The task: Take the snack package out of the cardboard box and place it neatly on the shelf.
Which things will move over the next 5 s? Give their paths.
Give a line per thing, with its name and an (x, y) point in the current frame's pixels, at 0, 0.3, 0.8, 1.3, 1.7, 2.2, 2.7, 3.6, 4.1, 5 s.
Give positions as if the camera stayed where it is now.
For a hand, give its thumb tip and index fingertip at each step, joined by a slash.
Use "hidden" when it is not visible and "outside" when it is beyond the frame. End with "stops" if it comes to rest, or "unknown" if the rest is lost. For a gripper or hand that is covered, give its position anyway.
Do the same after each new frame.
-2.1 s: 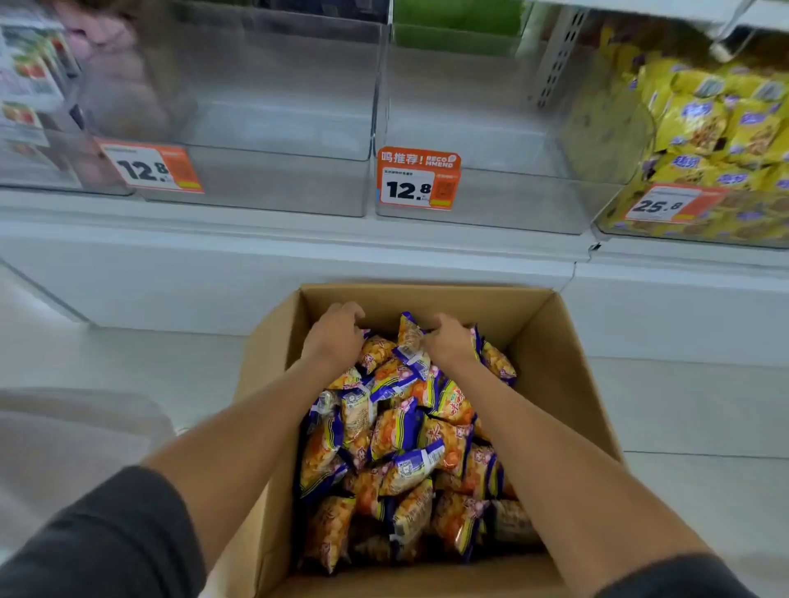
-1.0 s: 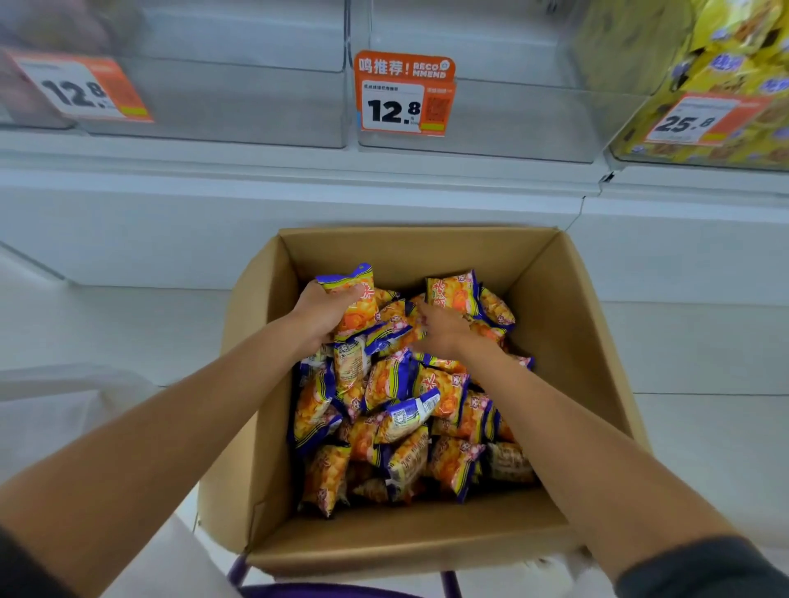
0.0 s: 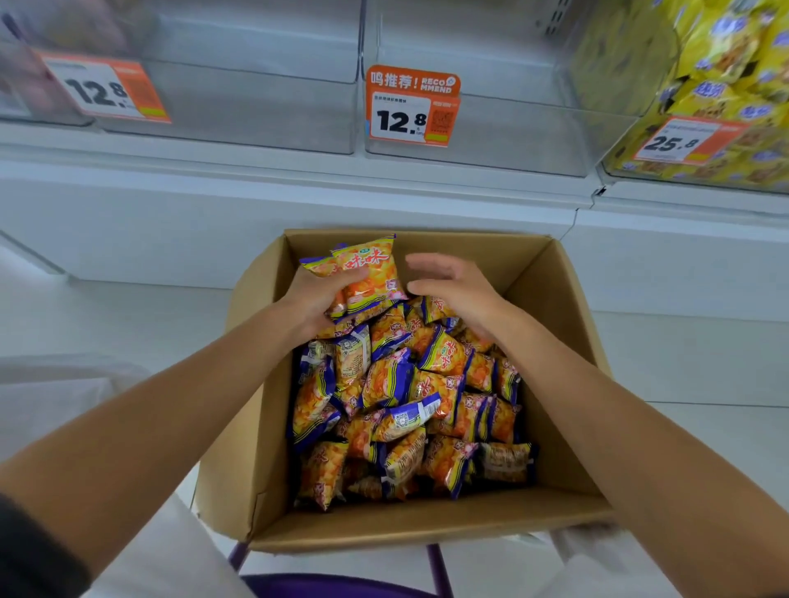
orange and blue snack packet: (320, 277) (316, 266) (322, 260) (365, 230) (413, 102) outside (443, 8) outside outside outside
orange and blue snack packet: (369, 274) (360, 282) (366, 273) (395, 225) (413, 152) (431, 78) (446, 18) outside stops
orange and blue snack packet: (391, 329) (390, 331) (422, 259) (442, 214) (477, 126) (484, 2) (449, 63) (407, 42) (405, 39) (405, 34)
left hand: (373, 274)/(359, 272) (366, 281)/(324, 264) (381, 261)/(312, 253) (416, 186)/(394, 203) (508, 95)/(466, 101) outside (456, 73)/(420, 40) outside (383, 1)/outside (392, 13)/outside
right hand: (406, 288)/(403, 259) (395, 321)/(412, 319) (434, 285)/(430, 262) (432, 225)/(416, 218) (466, 148)/(441, 118) (472, 31)/(460, 3) (443, 93)/(447, 25) (399, 71)/(414, 11) (400, 75)/(432, 9) (417, 68)/outside

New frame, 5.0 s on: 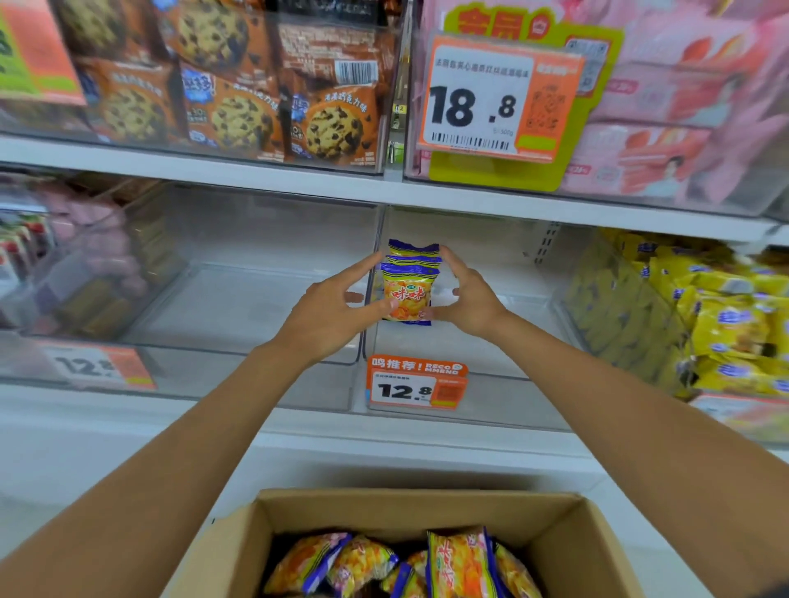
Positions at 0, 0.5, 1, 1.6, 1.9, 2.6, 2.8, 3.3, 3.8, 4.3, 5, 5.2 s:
orange and blue snack packet: (408, 296) (408, 277) stops
orange and blue snack packet: hidden outside outside (400, 595) outside outside (325, 566) (311, 581) (358, 545) (412, 349) (414, 286) (416, 295)
orange and blue snack packet: hidden outside outside outside outside (398, 594) (363, 584) outside (382, 575) (400, 458) (418, 338) (422, 311)
orange and blue snack packet: hidden outside outside outside outside outside outside outside outside (489, 409) (433, 321) (423, 338)
left hand: (396, 298)/(385, 248) (393, 477)/(381, 472) outside/(325, 595) outside/(380, 563) (334, 591)/(327, 552) (375, 556)/(397, 564) (373, 575)/(348, 553) outside/(324, 576) (401, 539)/(383, 513) (480, 343)/(462, 343) (459, 311)/(412, 251) (418, 318)/(382, 253)
right hand: (421, 315)/(440, 249) (470, 505)/(466, 500) outside outside/(428, 557) outside outside outside/(435, 590) outside (417, 584)/(415, 534) (476, 392)/(451, 362) (436, 333)/(426, 291) (428, 355)/(421, 310)

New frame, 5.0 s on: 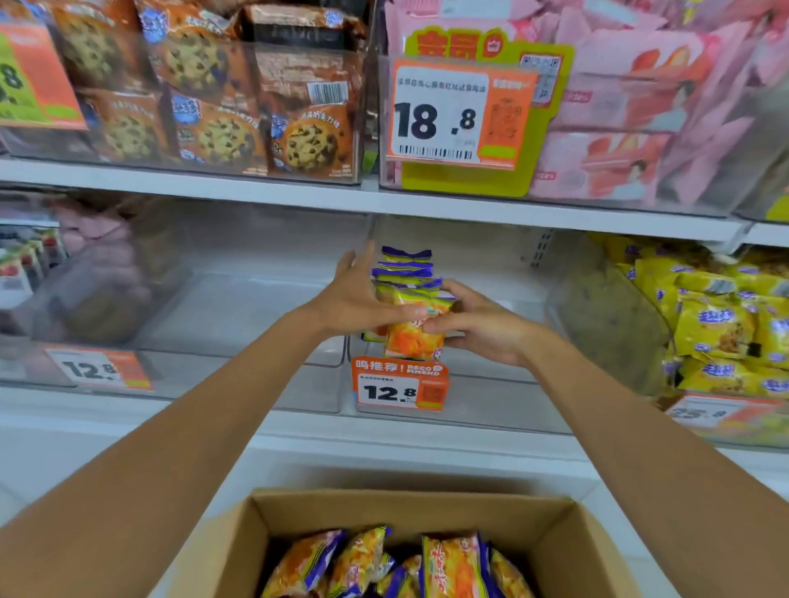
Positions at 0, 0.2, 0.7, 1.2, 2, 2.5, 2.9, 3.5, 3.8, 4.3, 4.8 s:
orange and blue snack packet: (404, 341) (409, 315) (394, 316) stops
orange and blue snack packet: (417, 324) (409, 341) (396, 339) (397, 341) (388, 342) stops
orange and blue snack packet: hidden hidden hidden hidden hidden outside outside outside outside outside (345, 562)
left hand: (439, 314)/(399, 257) (402, 321)/(369, 259) (385, 338)/(367, 261) (382, 337)/(363, 264) (383, 337)/(361, 266) (403, 446)/(384, 445) outside/(334, 585) (368, 582)/(356, 579) outside outside outside/(362, 528)
right hand: (421, 335)/(412, 295) (416, 358)/(411, 314) (401, 361)/(410, 286) (392, 357)/(401, 309) (401, 345)/(412, 276) (464, 448)/(459, 438) outside outside outside outside/(455, 593) outside/(395, 544)

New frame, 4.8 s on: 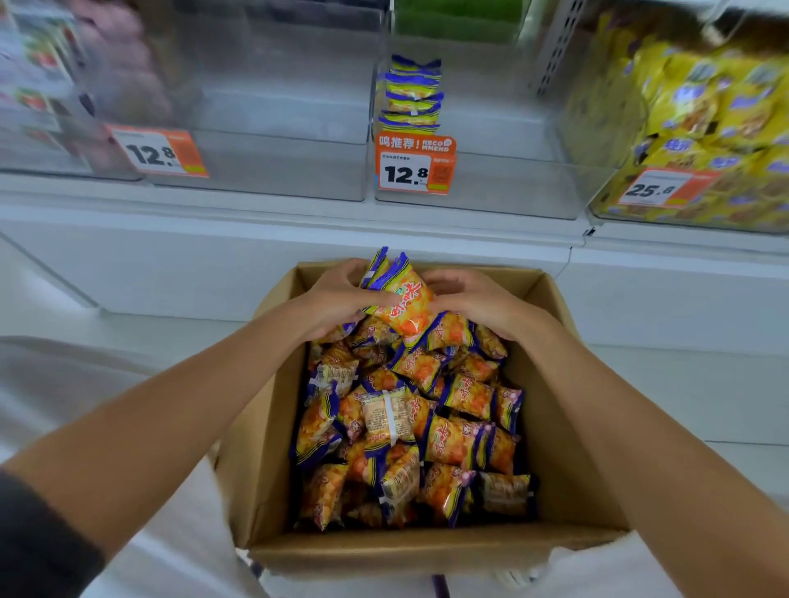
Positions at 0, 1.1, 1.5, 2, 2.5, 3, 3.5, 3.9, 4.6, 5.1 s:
orange and blue snack packet: (378, 277) (416, 97) (419, 123) stops
orange and blue snack packet: (404, 300) (513, 102) (508, 115) (510, 119) (461, 109) (455, 101) stops
orange and blue snack packet: (449, 330) (449, 330) (449, 330) (449, 330) (449, 330) (449, 330) (449, 330) (447, 330) (369, 335) (363, 345)
orange and blue snack packet: hidden hidden hidden hidden hidden hidden (420, 359) (420, 359) (420, 359) (424, 337)
left hand: (402, 302)/(386, 273) (423, 96)/(424, 76) (427, 142)/(406, 149) (457, 106)/(444, 74) (443, 123)/(433, 79) (453, 116)/(435, 75) (421, 195)/(409, 197) (379, 328)/(374, 330) (374, 332)/(357, 322) (367, 334)/(355, 325)
right hand: (422, 309)/(411, 278) (507, 108)/(535, 76) (503, 119)/(527, 89) (510, 120)/(527, 92) (468, 105)/(483, 90) (468, 111)/(489, 87) (474, 215)/(469, 207) (459, 315)/(464, 325) (433, 345)/(432, 341) (426, 351)/(438, 331)

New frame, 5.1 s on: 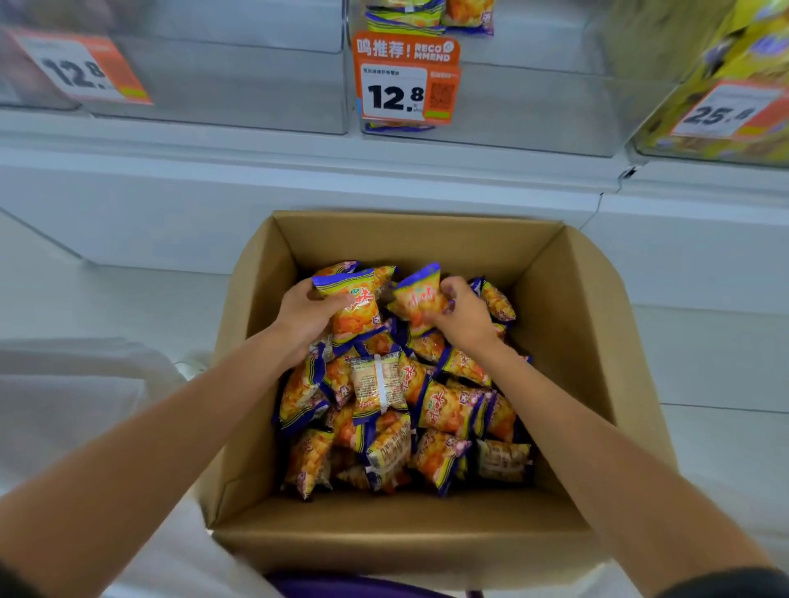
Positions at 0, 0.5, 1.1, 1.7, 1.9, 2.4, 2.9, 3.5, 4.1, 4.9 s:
orange and blue snack packet: (351, 306) (343, 274) (304, 284) (323, 273) (333, 261) (379, 169) (433, 67) outside outside outside
orange and blue snack packet: (419, 298) (378, 290) (340, 301) (358, 288) (365, 280) (407, 192) outside outside outside outside
orange and blue snack packet: (378, 383) (378, 383) (378, 383) (422, 269) (411, 260) (467, 193) outside (495, 39) (460, 57) (463, 46)
left hand: (353, 295)/(341, 285) (386, 281)/(364, 270) (348, 291)/(321, 281) (369, 276)/(337, 265) (379, 263)/(353, 258) (426, 178)/(401, 173) outside (495, 23)/outside (464, 42)/outside (465, 26)/outside
right hand: (423, 314)/(438, 291) (392, 307)/(405, 289) (413, 375)/(384, 331) (445, 264)/(424, 273) (423, 240)/(409, 260) (476, 180)/(450, 186) outside (489, 55)/outside (469, 55)/outside (475, 59)/outside

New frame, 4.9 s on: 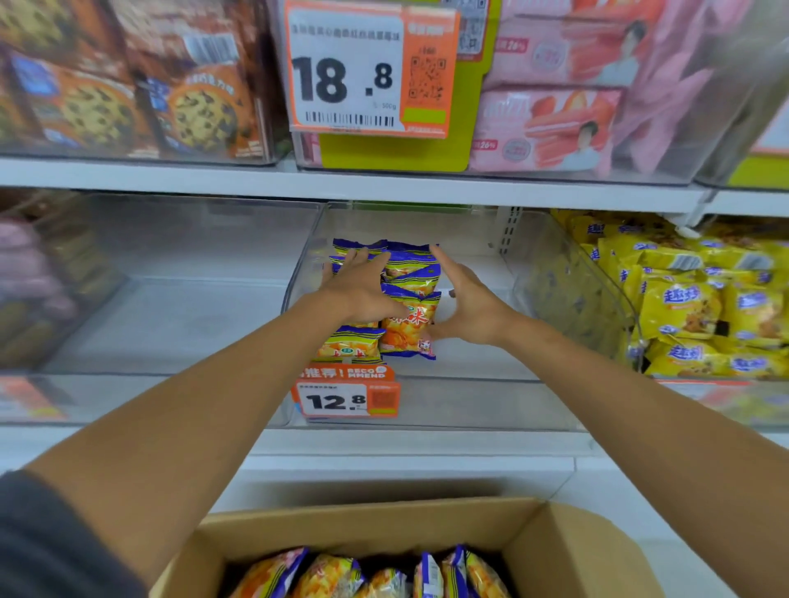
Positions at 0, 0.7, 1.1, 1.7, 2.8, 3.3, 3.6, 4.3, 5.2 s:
orange and blue snack packet: (408, 322) (413, 300) stops
orange and blue snack packet: hidden outside outside outside hidden hidden (404, 323) (421, 320) (415, 317)
orange and blue snack packet: outside outside outside outside outside (433, 363) (441, 310) (418, 356) (409, 354)
left hand: (407, 310)/(386, 249) (343, 560)/(344, 552) outside outside outside/(361, 596) (463, 368)/(450, 346) (443, 309)/(422, 270) (416, 269)/(403, 286) (413, 331)/(401, 305)
right hand: (419, 336)/(434, 248) outside/(425, 586) outside/(340, 557) outside outside (440, 408)/(438, 335) (448, 341)/(440, 296) (421, 373)/(424, 323) (414, 354)/(422, 305)

